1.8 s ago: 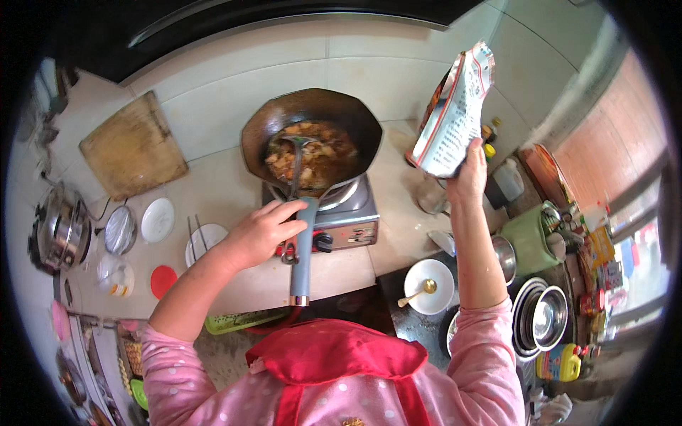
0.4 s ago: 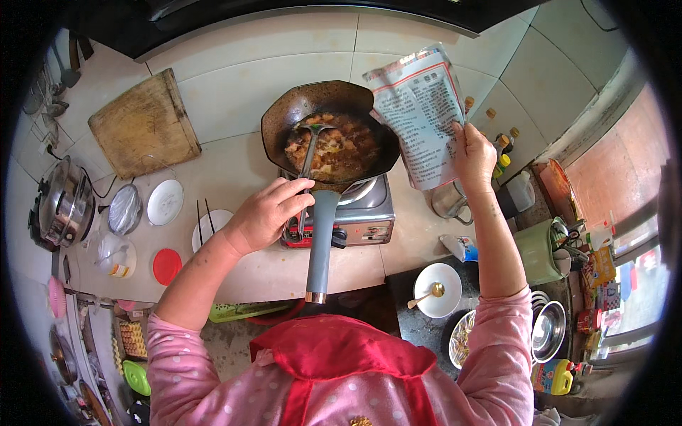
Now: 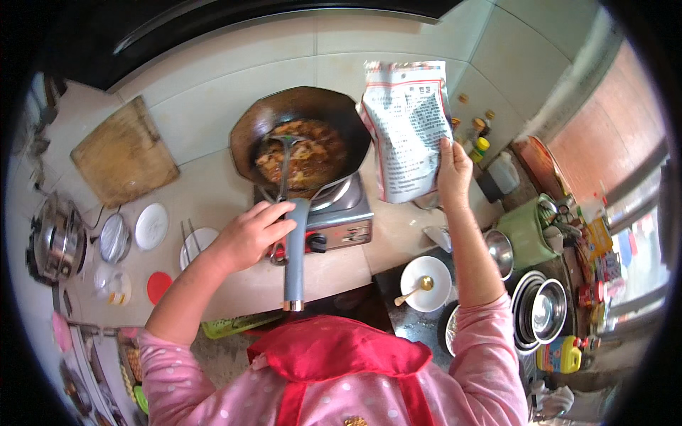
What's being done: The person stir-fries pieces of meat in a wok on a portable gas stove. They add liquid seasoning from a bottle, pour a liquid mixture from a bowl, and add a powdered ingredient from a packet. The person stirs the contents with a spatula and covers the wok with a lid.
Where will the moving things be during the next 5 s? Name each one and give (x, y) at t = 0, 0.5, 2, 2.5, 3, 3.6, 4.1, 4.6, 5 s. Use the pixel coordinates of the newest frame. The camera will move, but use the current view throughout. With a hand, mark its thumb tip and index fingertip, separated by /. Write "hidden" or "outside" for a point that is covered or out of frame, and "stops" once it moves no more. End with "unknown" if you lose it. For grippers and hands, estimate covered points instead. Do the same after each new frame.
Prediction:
white printed seasoning packet: (407, 130) (552, 156) (592, 249) stops
red and orange seasoning packet: (540, 160) (540, 160) (540, 160) (537, 153) (555, 106) (391, 60) (393, 43) (362, 96) (373, 99)
long metal spatula: (286, 173) (281, 162) (304, 150) (301, 153) (285, 161) stops
left hand: (275, 235)/(289, 224) (274, 213)/(299, 190) (393, 204)/(411, 195) (380, 205)/(398, 194) (403, 171)/(424, 155) (380, 120)/(393, 118) (346, 182)/(360, 178) (237, 224)/(261, 224) (238, 216)/(263, 216)
right hand: (439, 139)/(434, 148) (574, 190)/(564, 183) (593, 212)/(593, 205) (554, 170)/(557, 167) (595, 104)/(590, 98) (504, 130)/(493, 112) (427, 106)/(424, 98) (400, 109)/(404, 109) (414, 115)/(413, 115)

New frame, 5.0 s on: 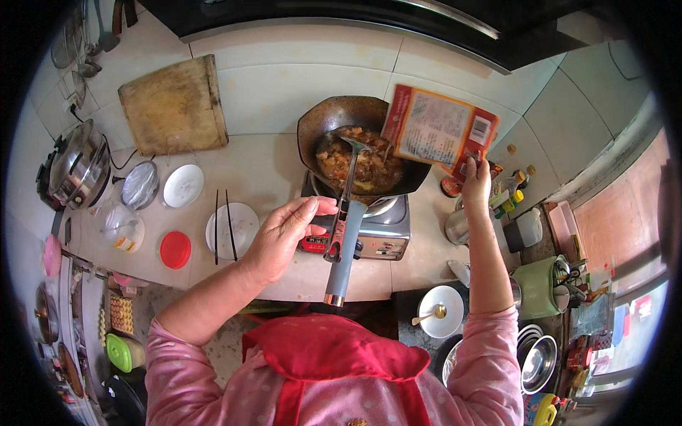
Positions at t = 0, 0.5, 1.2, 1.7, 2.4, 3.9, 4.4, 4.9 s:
red and orange seasoning packet: (439, 130) (401, 120) (468, 221) (599, 205) (564, 224) stops
long metal spatula: (348, 183) (348, 183) (348, 183) (348, 183) (348, 183) (421, 186) (415, 161) (409, 167)
left hand: (308, 202)/(330, 209) (394, 166)/(383, 152) (435, 242)/(443, 224) (405, 191)/(409, 176) (293, 217)/(299, 205) (242, 273)/(249, 271) (245, 272)/(252, 270) (248, 270)/(254, 268)
right hand: (474, 156)/(471, 155) (418, 173)/(400, 163) (527, 234)/(535, 218) (620, 208)/(620, 206) (528, 251)/(527, 250) (483, 218)/(473, 196) (443, 192)/(440, 184) (487, 201)/(475, 180)

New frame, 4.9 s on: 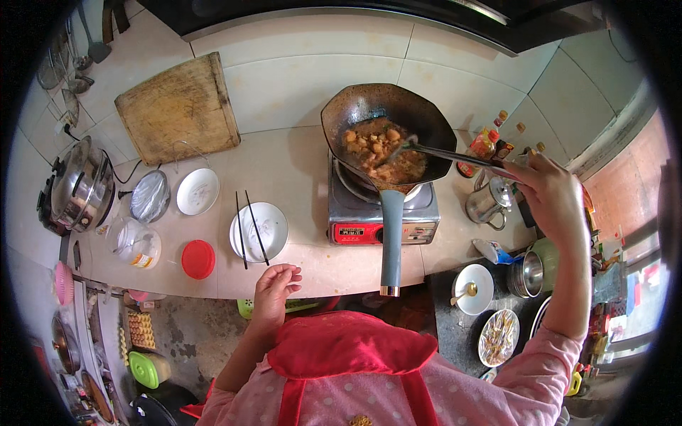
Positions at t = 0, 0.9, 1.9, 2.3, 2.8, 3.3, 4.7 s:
long metal spatula: (453, 155) (463, 152) (475, 145) (451, 139) (245, 192) (224, 221) hidden
left hand: (287, 271)/(292, 268) (311, 276)/(318, 274) (268, 238)/(241, 221) (265, 244)/(254, 229) (264, 238)/(249, 228) (220, 256)/(197, 235) (167, 391)/(170, 384)
right hand: (523, 184)/(511, 165) (499, 198)/(495, 173) (515, 252)/(518, 232) (502, 273)/(499, 246) (275, 244)/(275, 228) (249, 267)/(242, 245) (168, 408)/(158, 406)

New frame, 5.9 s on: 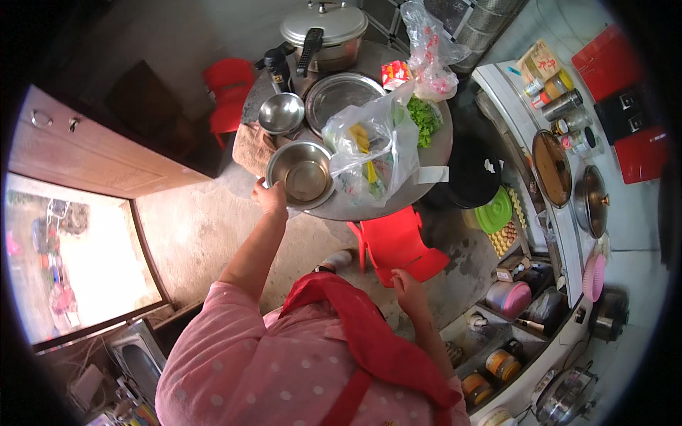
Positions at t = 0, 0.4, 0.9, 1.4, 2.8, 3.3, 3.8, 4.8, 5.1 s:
glass wok lid with knob: (595, 201) (595, 201) (595, 201) (592, 201) outside outside outside outside outside
left hand: (284, 183)/(266, 177) (367, 189)/(378, 157) (366, 181)/(362, 160) (450, 206)/(460, 182) (459, 416)/(461, 419) outside stops
right hand: (397, 280)/(396, 274) (393, 272)/(393, 265) (535, 264)/(536, 259) (601, 196)/(606, 196) unknown

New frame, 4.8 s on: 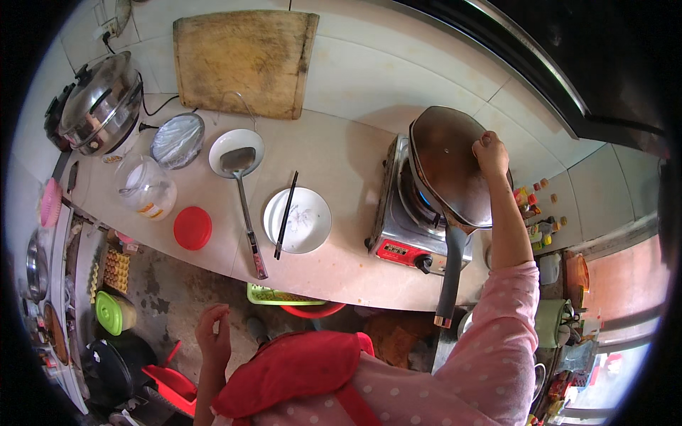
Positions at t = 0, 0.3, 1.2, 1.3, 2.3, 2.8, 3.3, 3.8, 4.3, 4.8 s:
red plastic jar lid: (193, 228) (193, 228) (193, 228) (193, 228) (193, 228) (193, 228) (193, 228) (155, 168) (122, 177) (109, 169)
left hand: (224, 317)/(226, 310) (234, 314)/(237, 307) (387, 210)/(397, 205) (385, 219)/(395, 213) (381, 244)/(368, 242) (358, 273)/(353, 260) (201, 296)/(201, 305) (141, 294)/(148, 299) (122, 243)/(124, 246) (128, 198)/(112, 170)
right hand: (477, 143)/(484, 136) (474, 144)/(482, 142) (428, 283)/(412, 282) (445, 285)/(420, 276) (461, 284)/(447, 264) (465, 285)/(441, 269) (197, 249)/(199, 212) (147, 189)/(158, 150) (127, 200)/(116, 168) (114, 195)/(102, 170)

